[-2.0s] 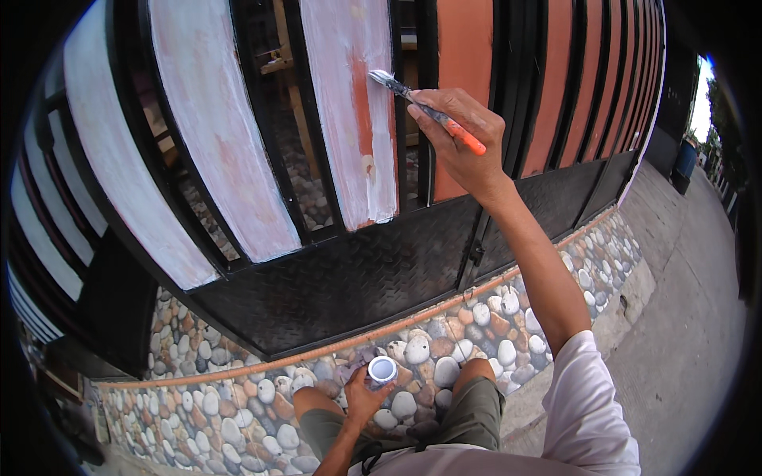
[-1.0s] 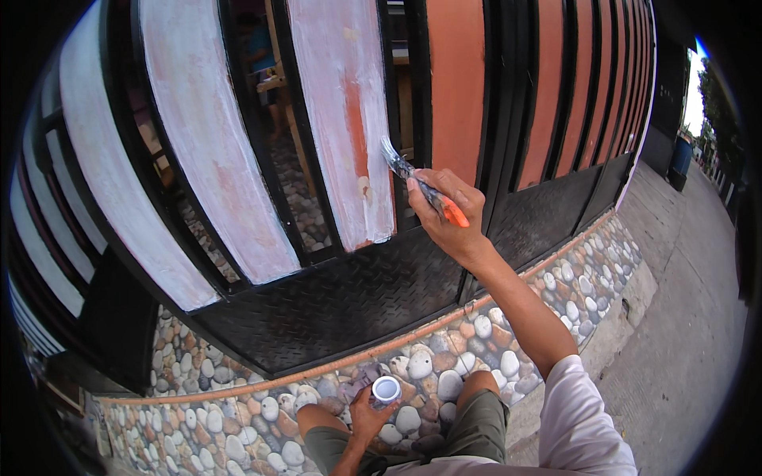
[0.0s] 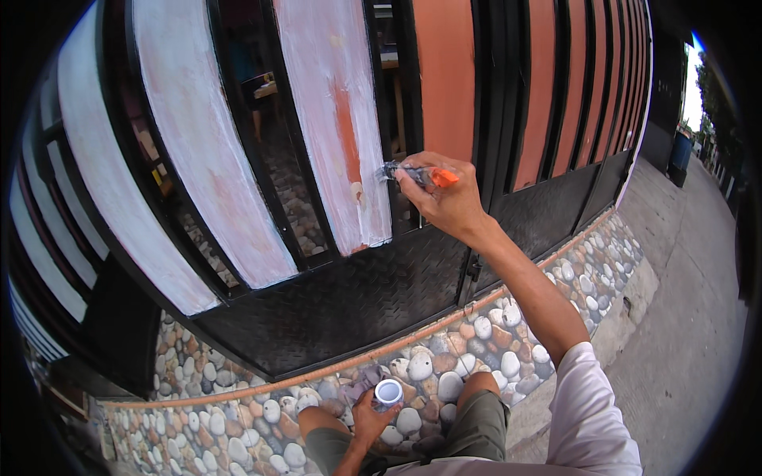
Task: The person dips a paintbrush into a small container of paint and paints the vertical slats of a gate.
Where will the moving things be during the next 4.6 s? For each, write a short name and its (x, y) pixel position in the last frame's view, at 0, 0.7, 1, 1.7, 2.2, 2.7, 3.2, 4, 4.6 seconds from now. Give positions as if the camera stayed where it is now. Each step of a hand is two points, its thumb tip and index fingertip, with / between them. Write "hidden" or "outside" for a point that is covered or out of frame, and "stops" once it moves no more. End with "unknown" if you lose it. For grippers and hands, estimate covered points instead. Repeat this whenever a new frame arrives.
paintbrush with orange handle: (417, 175) (401, 202) (392, 91) (363, 28) (374, 228) (391, 166) (406, 231) (399, 175) (409, 201)
right hand: (399, 176)/(404, 167) (399, 196)/(396, 186) (383, 98)/(372, 82) (350, 45)/(343, 32) (380, 241)/(368, 229) (396, 170)/(384, 155) (410, 237)/(399, 226) (393, 170)/(388, 158) (398, 207)/(403, 197)

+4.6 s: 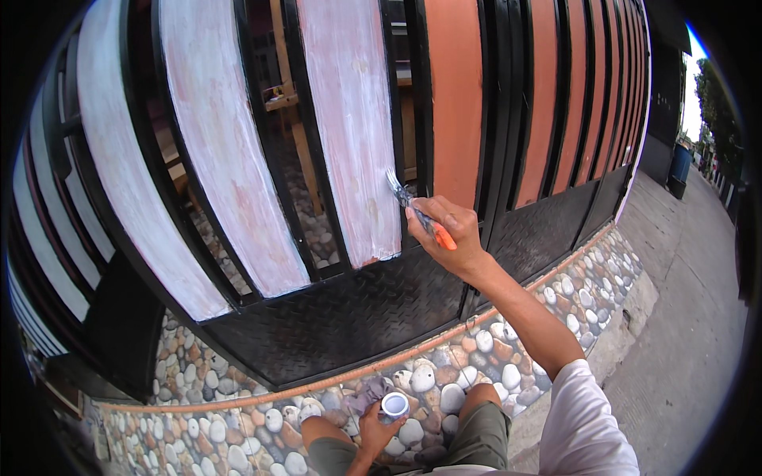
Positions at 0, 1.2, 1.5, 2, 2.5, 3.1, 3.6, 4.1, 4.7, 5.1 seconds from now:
paintbrush with orange handle: (419, 212) (381, 212) (376, 239) (366, 155) (370, 216) outside outside (348, 10) outside (354, 134)
right hand: (409, 217)/(414, 209) (379, 218)/(370, 205) (384, 246)/(371, 236) (356, 164)/(353, 152) (381, 227)/(369, 216) outside outside (325, 11)/(336, 15) outside (338, 139)/(348, 135)

